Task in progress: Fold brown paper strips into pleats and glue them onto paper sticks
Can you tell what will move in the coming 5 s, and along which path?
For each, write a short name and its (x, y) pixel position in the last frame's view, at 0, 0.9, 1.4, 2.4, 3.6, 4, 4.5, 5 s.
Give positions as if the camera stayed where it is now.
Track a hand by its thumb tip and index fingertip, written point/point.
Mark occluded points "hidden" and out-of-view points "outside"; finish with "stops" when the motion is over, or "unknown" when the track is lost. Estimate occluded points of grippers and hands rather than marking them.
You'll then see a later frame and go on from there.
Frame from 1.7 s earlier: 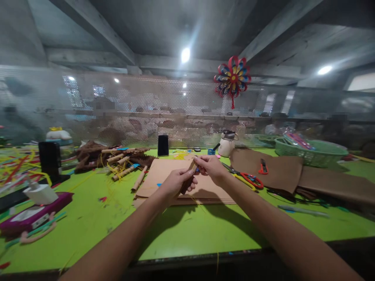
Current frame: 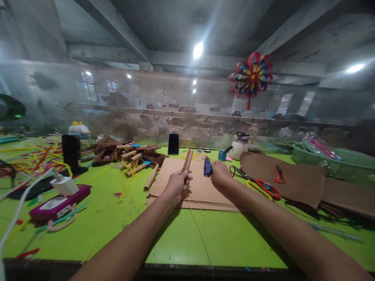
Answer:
folded brown paper strip: (187, 165) (198, 168) (200, 168) stops
blue hot glue gun: (207, 167) (229, 167) (228, 167) (232, 162) (233, 161) (232, 164) (228, 168) (230, 167)
thin yellow string: (199, 228) (198, 212) stops
left hand: (188, 171)/(190, 172) (200, 174)/(202, 177) (202, 173)/(204, 178) stops
right hand: (213, 174)/(211, 170) (231, 168)/(226, 180) (229, 169)/(224, 179) (233, 162)/(228, 170) (235, 163)/(231, 172) (234, 165)/(229, 175) (230, 170)/(226, 181) (231, 169)/(228, 180)

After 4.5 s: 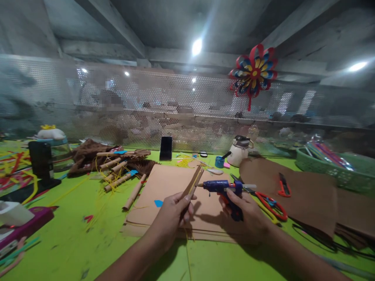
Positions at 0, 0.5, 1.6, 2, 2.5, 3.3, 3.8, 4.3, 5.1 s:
blue hot glue gun: (226, 190) (228, 187) (227, 190) (225, 193) (228, 189) (230, 186) (229, 186) (234, 181) (234, 181)
thin yellow string: (187, 254) (188, 255) (187, 255) (187, 255) (187, 253) (188, 252) (187, 251) (190, 246) (187, 243)
right hand: (228, 191)/(223, 205) (229, 190)/(225, 202) (229, 192)/(228, 208) (226, 196)/(226, 212) (229, 192)/(227, 207) (231, 188)/(229, 203) (230, 189)/(229, 205) (234, 183)/(232, 197) (235, 185)/(231, 194)

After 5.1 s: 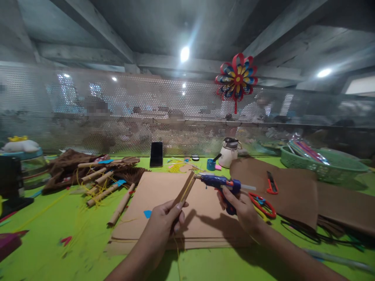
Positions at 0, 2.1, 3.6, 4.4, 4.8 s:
folded brown paper strip: (185, 192) (183, 194) (195, 221) (193, 224) (187, 241)
blue hot glue gun: (223, 185) (221, 183) (200, 198) stops
thin yellow string: (178, 256) (177, 267) outside outside outside
left hand: (187, 203)/(189, 207) (185, 203)/(187, 208) (191, 226)/(197, 234) (181, 216)/(198, 236) (193, 229)/(199, 258)
right hand: (225, 188)/(221, 199) (219, 190)/(217, 190) (214, 218)/(206, 213) (212, 220)/(206, 221) (206, 238)/(200, 241)

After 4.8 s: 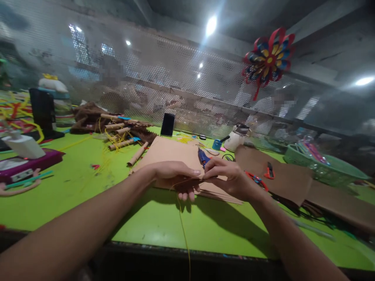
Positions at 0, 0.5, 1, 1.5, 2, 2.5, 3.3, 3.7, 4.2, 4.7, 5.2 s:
folded brown paper strip: (193, 180) (195, 181) (201, 181) (203, 178) (204, 178) (204, 176) (208, 175) (206, 177) (202, 169) (206, 170) (208, 168)
thin yellow string: (185, 234) (182, 232) (183, 230) (185, 226) (186, 223) (183, 221) (183, 222) (181, 224) (183, 219) (185, 216) (186, 226)
left hand: (200, 173)/(200, 192) (201, 178)/(197, 191) (204, 179)/(199, 192) (205, 178)/(207, 188) (203, 180)/(211, 185) (203, 176)/(208, 184) (203, 178)/(208, 184) (203, 181)/(211, 184) (208, 174)/(207, 178) (208, 177)/(203, 181) (209, 177)/(206, 183)
right hand: (209, 180)/(204, 181) (207, 182)/(202, 179) (215, 183)/(211, 180) (220, 180)/(216, 176) (221, 178)/(221, 173) (220, 177)/(210, 175) (226, 179)/(224, 173) (228, 178)/(227, 173) (210, 167)/(208, 159) (215, 162)/(213, 168) (211, 168)/(211, 170)

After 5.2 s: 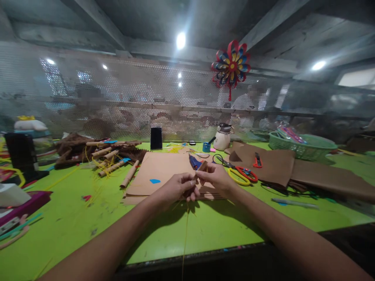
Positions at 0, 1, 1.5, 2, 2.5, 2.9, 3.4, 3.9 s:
folded brown paper strip: (197, 173) (185, 170) (172, 163) (172, 166) stops
thin yellow string: (186, 234) (204, 219) (194, 222) (195, 219) (195, 222) (197, 216) stops
left hand: (199, 182)/(198, 187) (187, 169)/(190, 172) (173, 161)/(176, 161) (175, 164)/(177, 167) (176, 165)/(180, 169) (173, 165)/(176, 169) (176, 165)/(177, 169) (177, 167)/(178, 170)
right hand: (199, 172)/(200, 175) (197, 155)/(199, 158) (187, 172)/(188, 177) (201, 171)/(198, 166) (200, 174)/(201, 167) (206, 164)/(205, 170) (201, 172)/(201, 176) (201, 171)/(204, 176)

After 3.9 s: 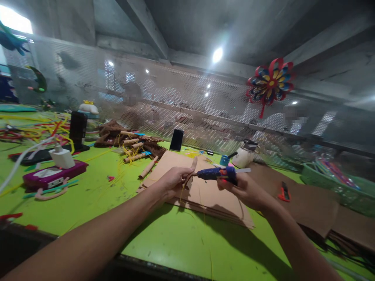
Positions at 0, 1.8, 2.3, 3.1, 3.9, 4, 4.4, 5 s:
right hand: (221, 183)/(223, 189) (222, 183)/(225, 190) (221, 186)/(224, 195) (222, 183)/(226, 192) (223, 185)/(227, 198) stops

